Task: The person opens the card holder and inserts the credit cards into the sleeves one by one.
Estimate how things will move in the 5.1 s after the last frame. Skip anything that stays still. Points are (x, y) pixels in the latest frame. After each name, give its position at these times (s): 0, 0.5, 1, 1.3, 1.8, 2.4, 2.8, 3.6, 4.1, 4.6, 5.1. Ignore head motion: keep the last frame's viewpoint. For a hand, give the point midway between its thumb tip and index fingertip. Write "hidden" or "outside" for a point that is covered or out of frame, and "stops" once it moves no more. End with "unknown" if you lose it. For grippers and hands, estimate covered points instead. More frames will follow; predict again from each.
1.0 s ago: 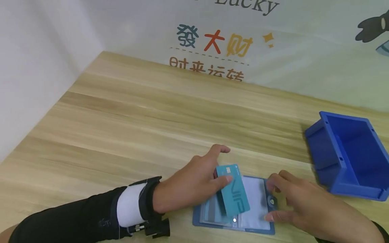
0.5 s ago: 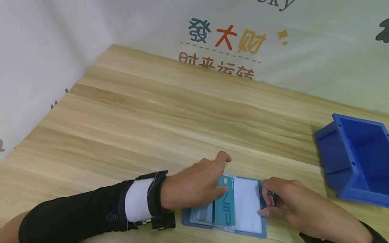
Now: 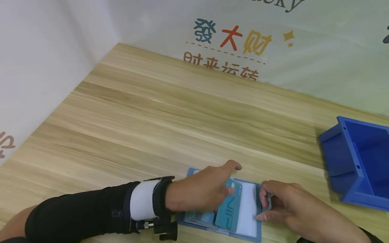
blue card holder: (222, 207) (224, 201) (217, 198) (220, 199) (229, 200) (238, 200) (248, 195) (248, 192) (248, 192) (248, 192) hidden
teal VIP card: (229, 205) (237, 202) (241, 206) (242, 209) (248, 204) (248, 204) hidden hidden hidden hidden hidden
left hand: (232, 176) (233, 189) (242, 191) (244, 191) (210, 183) (230, 160) (237, 193) (233, 197) stops
right hand: (251, 205) (254, 210) (245, 211) (246, 212) (257, 207) (255, 200) (257, 191) (251, 185) (248, 184) (246, 180) unknown

